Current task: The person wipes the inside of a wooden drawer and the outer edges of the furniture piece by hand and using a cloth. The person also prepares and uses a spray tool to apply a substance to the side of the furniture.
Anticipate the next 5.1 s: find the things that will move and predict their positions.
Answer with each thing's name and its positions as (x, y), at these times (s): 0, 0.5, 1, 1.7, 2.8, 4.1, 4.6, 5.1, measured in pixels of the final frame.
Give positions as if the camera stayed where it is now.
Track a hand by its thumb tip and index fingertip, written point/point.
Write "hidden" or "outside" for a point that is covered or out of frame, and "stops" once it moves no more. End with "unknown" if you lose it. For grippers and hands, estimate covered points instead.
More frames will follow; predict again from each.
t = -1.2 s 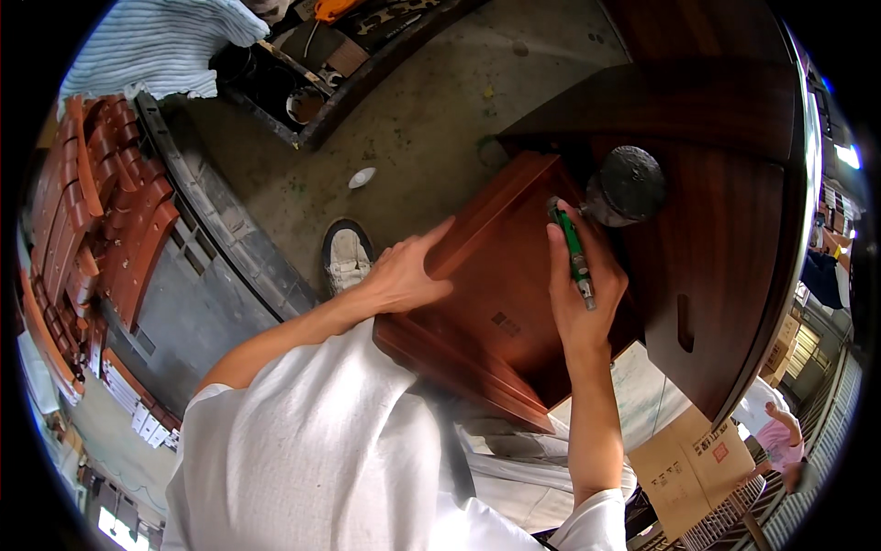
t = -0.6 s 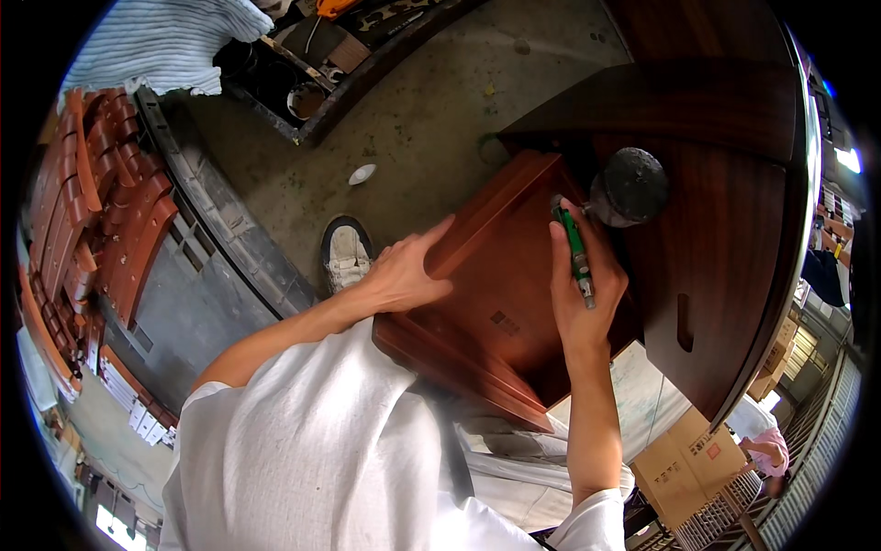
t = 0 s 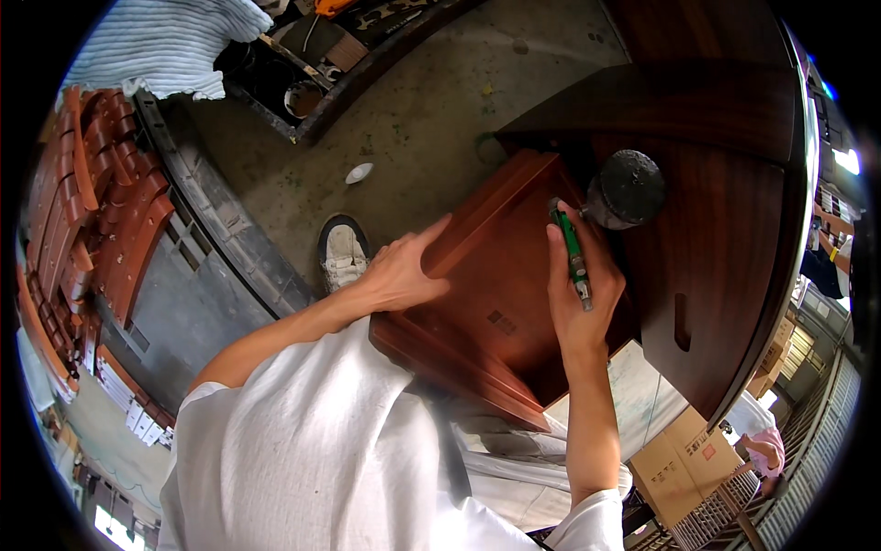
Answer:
green airbrush spray gun with black cup: (584, 233) (584, 234) (585, 233) (587, 234) (583, 235) (584, 237) (574, 333) (575, 411)
left hand: (442, 284)/(444, 216) (441, 283)/(443, 216) (442, 282)/(443, 216) (441, 283)/(443, 215) (441, 283)/(442, 215) (440, 282)/(442, 215) (434, 284)/(439, 217) (414, 255)/(425, 202)
right hand: (552, 230)/(566, 205) (553, 232)/(567, 207) (553, 230)/(567, 205) (556, 229)/(571, 205) (551, 232)/(564, 205) (553, 232)/(565, 208) (552, 344)/(557, 327) (556, 415)/(569, 408)

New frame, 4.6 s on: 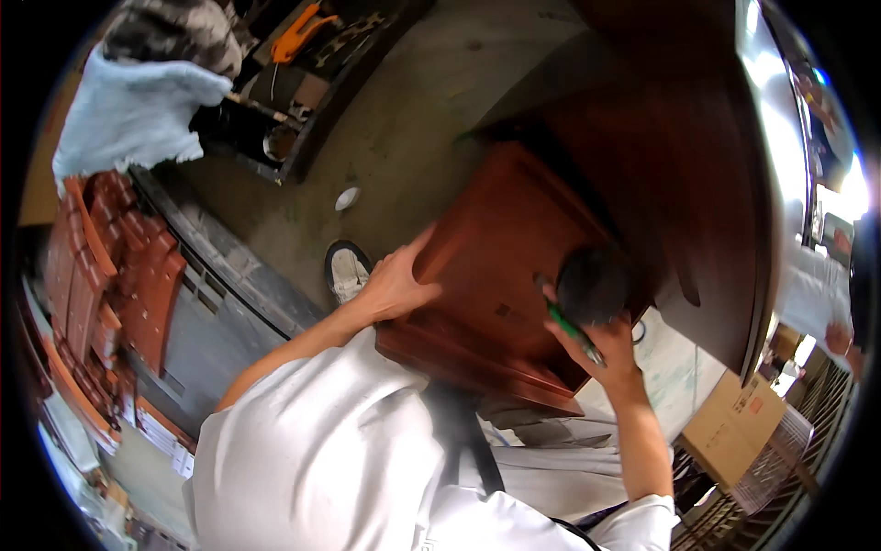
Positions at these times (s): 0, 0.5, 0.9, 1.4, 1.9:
green airbrush spray gun with black cup: (578, 310) (598, 388) (597, 393) (655, 417) (663, 424)
left hand: (436, 288)/(431, 223) (412, 264)/(416, 212) (405, 256)/(412, 209) (399, 234)/(409, 211) (402, 219)/(407, 207)
right hand: (558, 324)/(560, 306) (579, 396)/(590, 387) (580, 403)/(590, 394) (641, 434)/(647, 419) (645, 434)/(656, 417)

